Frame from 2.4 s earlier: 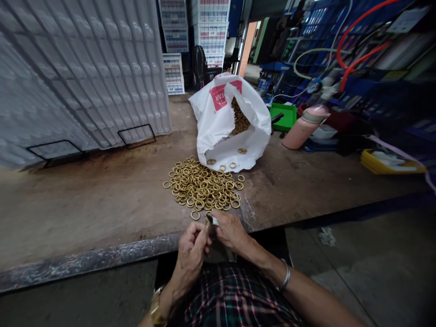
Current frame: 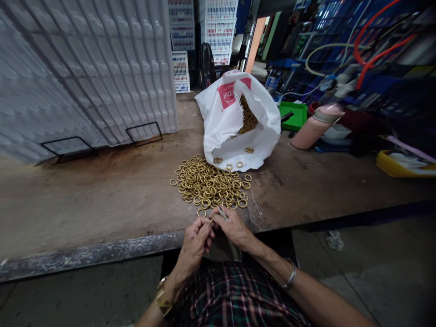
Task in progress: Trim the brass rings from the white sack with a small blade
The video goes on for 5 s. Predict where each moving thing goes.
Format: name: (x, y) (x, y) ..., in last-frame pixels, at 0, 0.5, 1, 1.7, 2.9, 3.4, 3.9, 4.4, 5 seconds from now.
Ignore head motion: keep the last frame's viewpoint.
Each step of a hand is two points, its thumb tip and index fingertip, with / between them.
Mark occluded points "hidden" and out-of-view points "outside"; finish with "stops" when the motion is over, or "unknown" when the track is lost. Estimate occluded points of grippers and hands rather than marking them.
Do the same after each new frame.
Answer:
small blade with white handle: (223, 214) (217, 224) (213, 216) (205, 215) (216, 215) stops
brass ring: (211, 221) (208, 222) (199, 224) (184, 234) hidden hidden hidden hidden hidden
brass ring: (202, 213) (202, 213) (202, 213) hidden (203, 221) stops
left hand: (211, 221)/(213, 229) (208, 219)/(209, 226) (196, 225)/(200, 232) (185, 219)/(185, 224) (203, 222)/(205, 223) (205, 221)/(206, 227) (204, 221)/(204, 231) stops
right hand: (213, 215)/(212, 221) (219, 225)/(213, 225) (219, 219)/(213, 218) (207, 216)/(205, 211) (204, 214)/(208, 222) (206, 214)/(212, 223) (206, 213)/(208, 224) (204, 214)/(207, 223) (208, 213)/(206, 220)

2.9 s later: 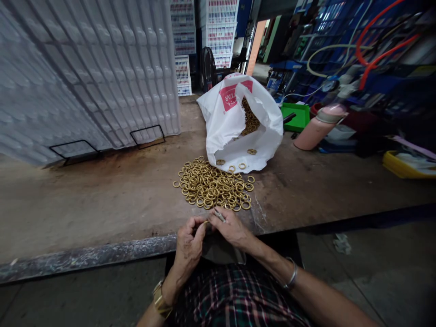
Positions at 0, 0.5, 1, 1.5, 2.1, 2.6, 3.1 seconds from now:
small blade with white handle: (219, 216) (218, 218) (220, 216) (219, 216) (220, 216) (213, 224) (213, 219)
left hand: (207, 224)/(209, 224) (208, 222)/(209, 229) (207, 222)/(208, 233) (207, 222)/(207, 232) (206, 223)/(207, 231) (205, 222)/(206, 230) (207, 226)/(206, 235)
right hand: (207, 216)/(212, 224) (209, 216)/(215, 224) (210, 215)/(212, 226) (207, 216)/(210, 225) (211, 215)/(209, 222) (218, 227)/(211, 227) (219, 226)/(212, 224)

